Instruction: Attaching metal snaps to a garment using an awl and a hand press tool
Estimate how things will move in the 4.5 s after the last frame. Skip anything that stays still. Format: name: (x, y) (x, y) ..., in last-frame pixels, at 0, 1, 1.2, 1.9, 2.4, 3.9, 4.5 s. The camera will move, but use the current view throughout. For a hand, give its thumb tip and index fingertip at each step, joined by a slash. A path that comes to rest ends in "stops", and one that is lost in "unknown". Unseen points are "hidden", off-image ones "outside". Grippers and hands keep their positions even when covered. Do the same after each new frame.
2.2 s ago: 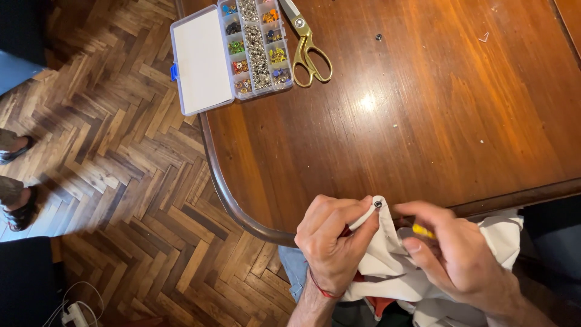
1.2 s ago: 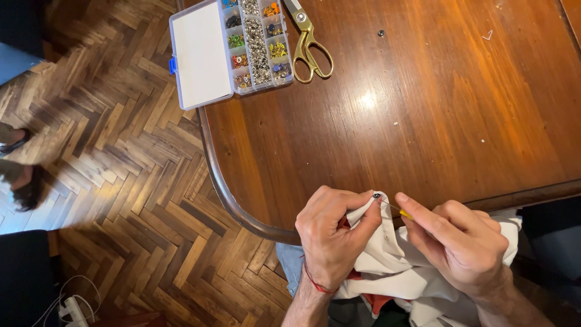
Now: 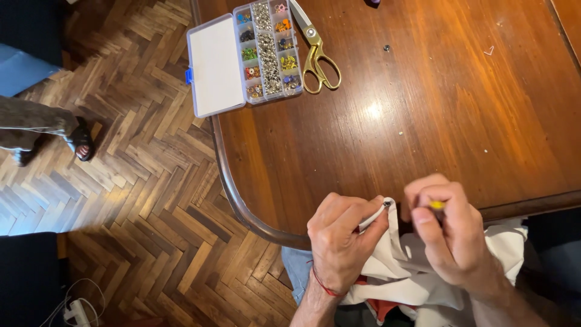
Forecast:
white garment with red trim: (418, 275) (397, 209) (396, 219) (395, 228) (389, 227) (432, 280) (412, 272)
yellow-handled seam ripper: (437, 205) hidden hidden hidden (453, 181) (452, 188) (394, 212)
small black button: (387, 204) hidden hidden hidden hidden hidden (353, 203)
left hand: (384, 201)/(381, 204) (398, 196)/(395, 199) (402, 207)/(396, 202) (409, 224)/(407, 211) (428, 259)/(403, 249) (377, 212)/(373, 209) (351, 204)/(354, 204)
right hand: (413, 211)/(424, 208) (403, 177)/(400, 176) (407, 192)/(397, 179) (407, 195)/(406, 193) (405, 206)/(402, 201) (397, 215)/(431, 208) (393, 226)/(377, 210)

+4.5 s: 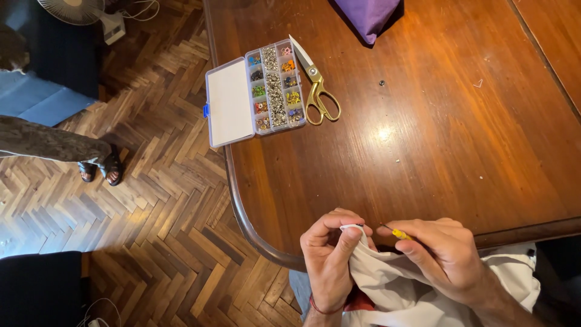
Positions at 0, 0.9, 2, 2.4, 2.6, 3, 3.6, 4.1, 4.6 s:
white garment with red trim: (418, 292) (416, 297) (422, 299) (421, 301) (421, 302) (427, 304) (436, 306) (430, 303) (415, 303)
yellow-handled seam ripper: (400, 234) (393, 239) (396, 239) (396, 237) (395, 235) (396, 230) (448, 204) (441, 207) (404, 119)
small black button: (360, 225) hidden (369, 226) (368, 227) (368, 227) (384, 231) (391, 232) (388, 194) (385, 162)
left hand: (358, 226)/(361, 226) (360, 226)/(364, 224) (367, 227)/(371, 228) (366, 228)/(371, 229) (364, 226)/(367, 232) (380, 232)/(380, 233) (392, 238)/(375, 230) (393, 251)/(390, 249) (359, 245)/(353, 244)
right hand: (400, 248)/(385, 232) (393, 249)/(380, 224) (398, 249)/(383, 231) (401, 245)/(383, 238) (394, 246)/(383, 234) (398, 240)/(384, 236) (400, 237)/(443, 228) (399, 246)/(425, 236) (386, 162)/(419, 138)

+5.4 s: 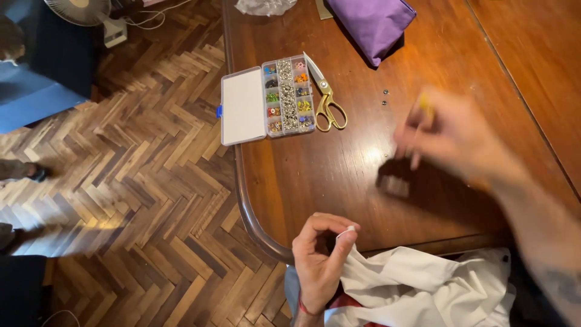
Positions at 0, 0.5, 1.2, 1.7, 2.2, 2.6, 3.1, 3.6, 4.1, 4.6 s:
white garment with red trim: (422, 289) (421, 325) outside outside outside outside outside outside outside outside
yellow-handled seam ripper: (426, 109) (425, 241) outside (557, 301) (496, 307) (459, 311) outside outside outside outside
left hand: (354, 231)/(347, 232) (375, 293)/(349, 252) outside outside outside outside outside outside outside outside
right hand: (394, 143)/(420, 132) (386, 275)/(426, 260) outside unknown

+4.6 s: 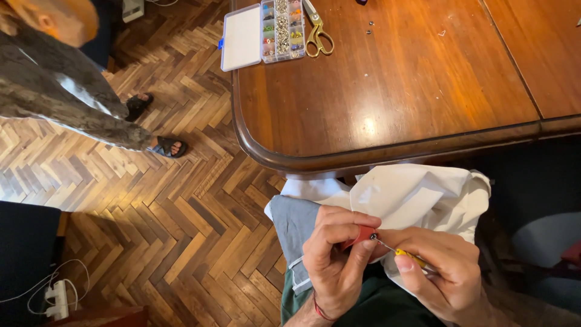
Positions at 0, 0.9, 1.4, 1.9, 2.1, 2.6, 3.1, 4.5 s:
yellow-handled seam ripper: (405, 254) (407, 252) (406, 252) (406, 251) (406, 251) (405, 249) (401, 237) (398, 248)
small black button: (373, 236) (376, 236) (376, 235) (376, 233) (377, 233) (377, 232) (390, 235) hidden
left hand: (369, 238)/(363, 239) (371, 237)/(367, 236) (370, 234)/(365, 237) (371, 233)/(365, 235) (372, 233)/(368, 234) (373, 232)/(367, 236) (387, 235)/(380, 236) (364, 230)/(367, 228)
right hand: (399, 259)/(381, 253) (400, 256)/(379, 252) (400, 254)/(381, 255) (400, 253)/(380, 254) (400, 254)/(380, 255) (400, 253)/(380, 255) (404, 242)/(381, 234) (397, 248)/(386, 253)

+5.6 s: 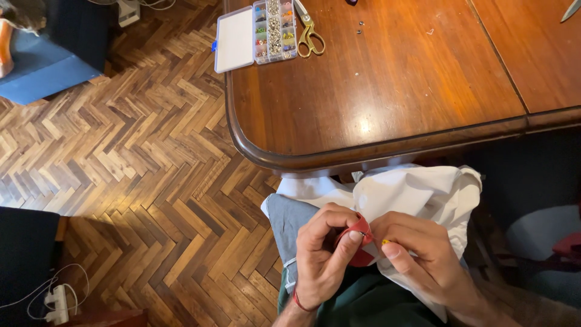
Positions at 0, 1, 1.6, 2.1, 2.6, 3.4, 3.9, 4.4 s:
white garment with red trim: (410, 205) (409, 207) (412, 208) (413, 208) (409, 215) (417, 218) (423, 215) (408, 233)
yellow-handled seam ripper: (387, 242) (386, 251) (389, 251) (388, 249) (420, 227) (422, 195) (404, 187) (411, 177)
left hand: (358, 230)/(361, 230) (366, 245)/(360, 240) (364, 243)/(358, 240) (369, 243)/(363, 240) (378, 243)/(373, 238) (374, 234)/(367, 228) (362, 231)/(361, 233) (363, 231)/(360, 235)
right hand: (387, 245)/(380, 258) (386, 255)/(373, 260) (387, 254)/(376, 261) (387, 253)/(373, 258) (411, 245)/(408, 246) (382, 226)/(412, 218) (384, 222)/(400, 214) (369, 211)/(409, 200)

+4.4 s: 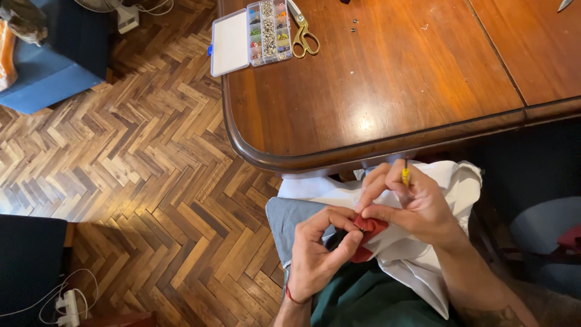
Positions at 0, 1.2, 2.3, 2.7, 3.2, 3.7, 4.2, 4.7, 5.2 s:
white garment with red trim: (404, 232) (401, 205) (397, 204) (398, 204) (400, 205) (402, 204) (401, 200) (402, 201) (387, 223)
yellow-handled seam ripper: (406, 175) (378, 245) (375, 246) (371, 247) (373, 250) (371, 248) (418, 240) (422, 224) (448, 160)
small black button: hidden (342, 229) (345, 237) (345, 237) (345, 241) (349, 239) (354, 237) hidden hidden
left hand: (360, 231)/(357, 235) (339, 230)/(338, 236) (344, 238)/(340, 241) (346, 238)/(336, 235) (339, 239)/(337, 242) (343, 240)/(343, 244) (350, 235)/(341, 239) (354, 232)/(356, 228) (299, 205)/(301, 198)
right hand: (365, 211)/(404, 198) (380, 248)/(361, 246) (371, 247)/(362, 251) (369, 249)/(364, 254) (370, 252)/(355, 245) (371, 250)/(352, 247) (370, 256)/(407, 255) (377, 228)/(414, 238) (387, 172)/(423, 184)

